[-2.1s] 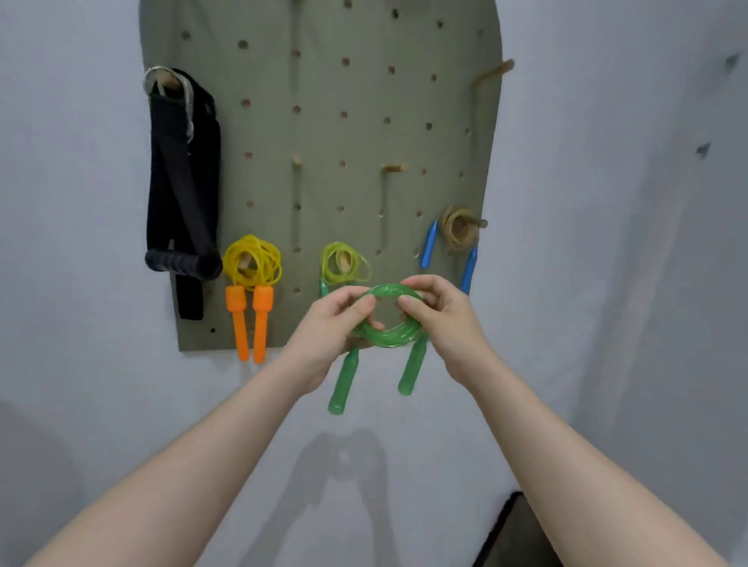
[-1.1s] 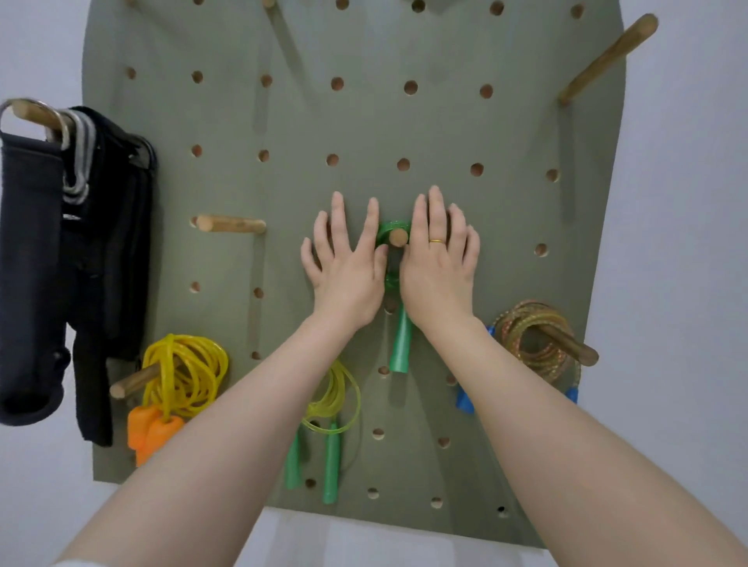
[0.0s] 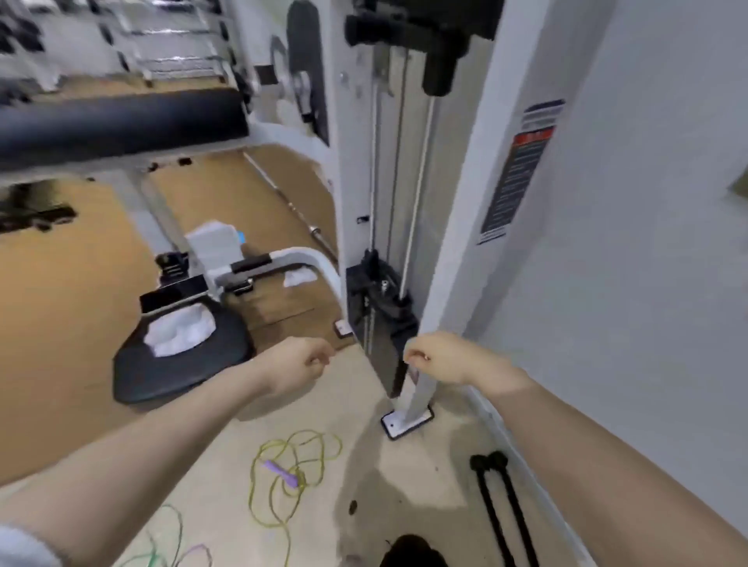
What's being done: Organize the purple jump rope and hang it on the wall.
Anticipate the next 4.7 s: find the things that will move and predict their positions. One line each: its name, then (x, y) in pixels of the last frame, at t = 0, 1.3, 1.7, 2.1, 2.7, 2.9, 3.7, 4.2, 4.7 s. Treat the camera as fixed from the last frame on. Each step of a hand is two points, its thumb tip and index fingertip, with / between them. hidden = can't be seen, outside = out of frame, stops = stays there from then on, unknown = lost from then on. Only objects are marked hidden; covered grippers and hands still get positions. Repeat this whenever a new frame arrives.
purple jump rope with yellow and black handles: (195, 553) (195, 553) (195, 553) (195, 553) (195, 553) outside outside outside outside
left hand: (318, 366)/(332, 354) (64, 303)/(81, 305) (61, 342)/(61, 353) outside outside outside outside outside outside
right hand: (412, 353)/(409, 360) (142, 307)/(148, 318) (87, 388)/(93, 396) outside outside outside outside outside outside

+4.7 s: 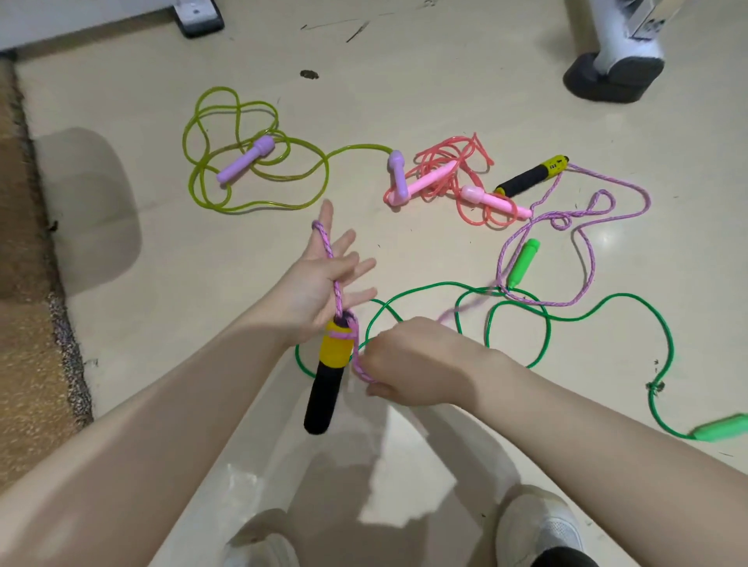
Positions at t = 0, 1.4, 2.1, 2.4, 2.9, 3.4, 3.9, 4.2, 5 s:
purple jump rope with yellow and black handles: (403, 304) (335, 289) (370, 299) (349, 313) (387, 287) (334, 262) (339, 246) (434, 117) hidden
left hand: (359, 254)/(335, 198) (353, 214)/(371, 188) (406, 218)/(420, 201) (356, 252)/(345, 232) (395, 292)/(408, 292) (266, 218)/(275, 222) (354, 186)/(369, 161) outside unknown
right hand: (361, 374)/(377, 367) (360, 307)/(370, 335) (389, 305)/(382, 326) (374, 343)/(370, 349) (437, 297)/(414, 284) (518, 248)/(523, 266) (481, 264)/(491, 236) (464, 94)/(408, 81) unknown

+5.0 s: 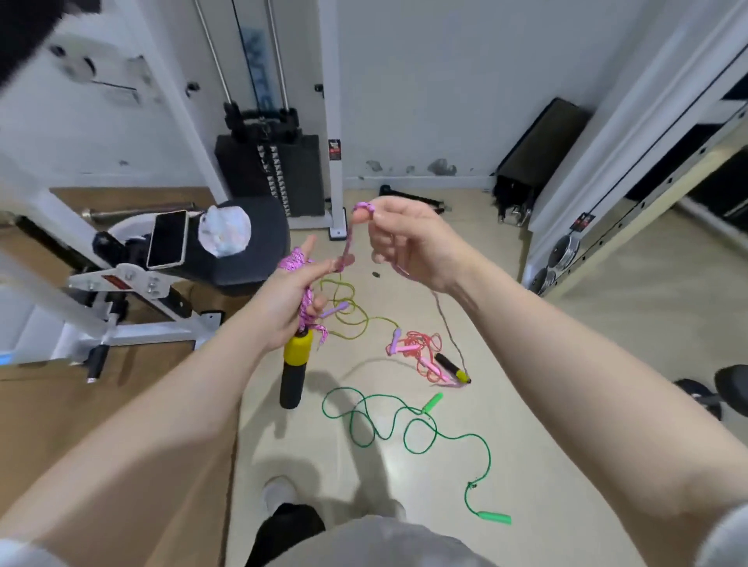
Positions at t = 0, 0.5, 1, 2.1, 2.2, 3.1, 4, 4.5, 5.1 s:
purple jump rope with yellow and black handles: (316, 302) (217, 279) (214, 272) (368, 283) (376, 277) (435, 283) (482, 288) (460, 282) (513, 298)
left hand: (336, 266)/(316, 241) (201, 219)/(210, 194) (213, 192)/(249, 209) (414, 203)/(453, 218) (405, 189)/(424, 173) (451, 225)/(464, 233) (498, 218)/(512, 298) (459, 227)/(473, 239) (537, 237)/(526, 255)
right hand: (367, 222)/(351, 219) (300, 159)/(301, 196) (234, 232)/(236, 245) (389, 227)/(391, 258) (396, 249)/(396, 286) (489, 317)/(482, 321) (509, 230)/(515, 240) (495, 302)/(500, 309) (515, 214)/(500, 228)

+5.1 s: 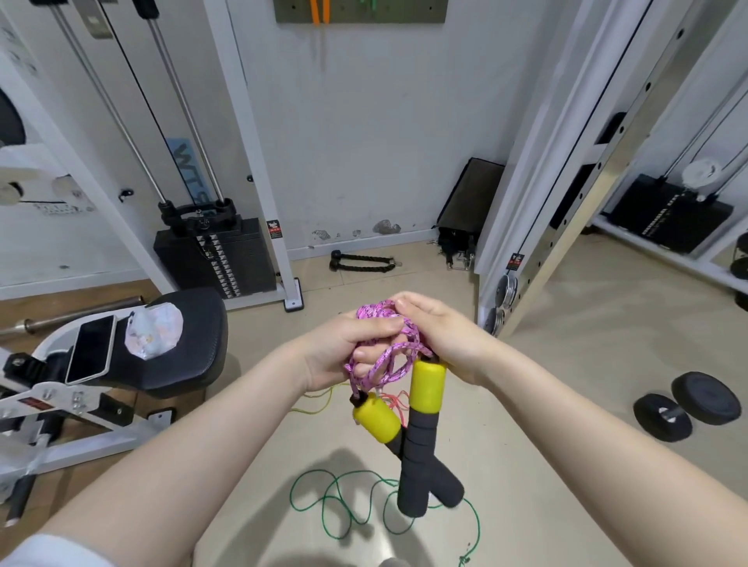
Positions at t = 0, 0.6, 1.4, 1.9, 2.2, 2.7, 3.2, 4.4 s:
purple jump rope with yellow and black handles: (393, 383) (386, 372) (348, 290) (318, 171) (316, 140) (339, 110) (373, 81) (361, 45)
left hand: (403, 322)/(386, 346) (405, 327)/(380, 342) (356, 233)/(330, 240) (318, 124)/(295, 123) (309, 87)/(296, 92) (336, 71)/(336, 76) (366, 31)/(374, 47) (368, 1)/(365, 7)
right hand: (390, 300)/(377, 315) (403, 339)/(390, 321) (386, 286)/(360, 268) (318, 172)/(316, 165) (311, 130)/(322, 125) (351, 81)/(355, 83) (373, 33)/(371, 31) outside/(365, 2)

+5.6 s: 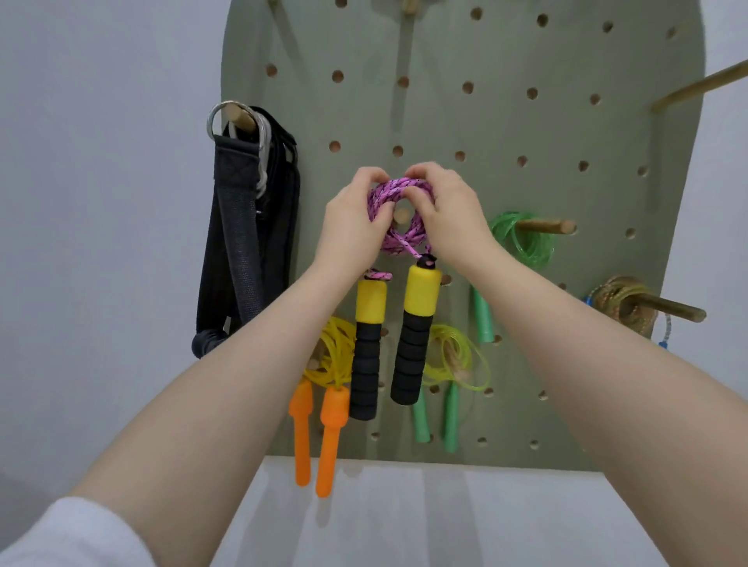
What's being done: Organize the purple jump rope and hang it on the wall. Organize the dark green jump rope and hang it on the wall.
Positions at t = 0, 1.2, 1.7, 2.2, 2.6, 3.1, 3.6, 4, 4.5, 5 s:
purple jump rope with yellow and black handles: (396, 257) (392, 265) (401, 340) hidden hidden hidden hidden hidden hidden hidden
left hand: (388, 200)/(386, 181) (348, 317)/(368, 291) outside unknown
right hand: (408, 182)/(403, 173) (379, 371)/(377, 367) outside unknown

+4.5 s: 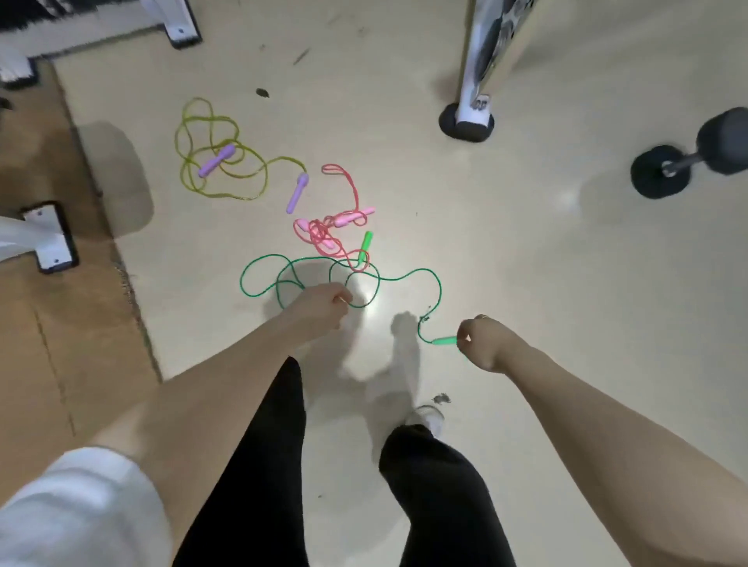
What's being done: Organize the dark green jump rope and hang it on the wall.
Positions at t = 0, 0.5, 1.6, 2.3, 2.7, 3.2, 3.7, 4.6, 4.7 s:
dark green jump rope with bright green handles: (345, 284) (367, 293) (360, 300) (303, 281) (332, 286) (298, 287) (322, 291) (325, 290) (316, 287)
left hand: (341, 303)/(352, 302) (389, 320)/(389, 319) (402, 294)/(406, 302) (293, 263)/(262, 250) (340, 280)/(373, 297) (311, 280)/(280, 260) (362, 316)/(353, 285) (355, 298)/(338, 270) (335, 292)/(307, 265)
right hand: (462, 338)/(462, 340) (444, 346)/(440, 339) (395, 299)/(390, 270) (340, 315)/(342, 315) (339, 277)/(350, 276) (353, 337)/(352, 340) (344, 316)/(344, 323) (357, 341)/(350, 333) (357, 339)/(349, 334)

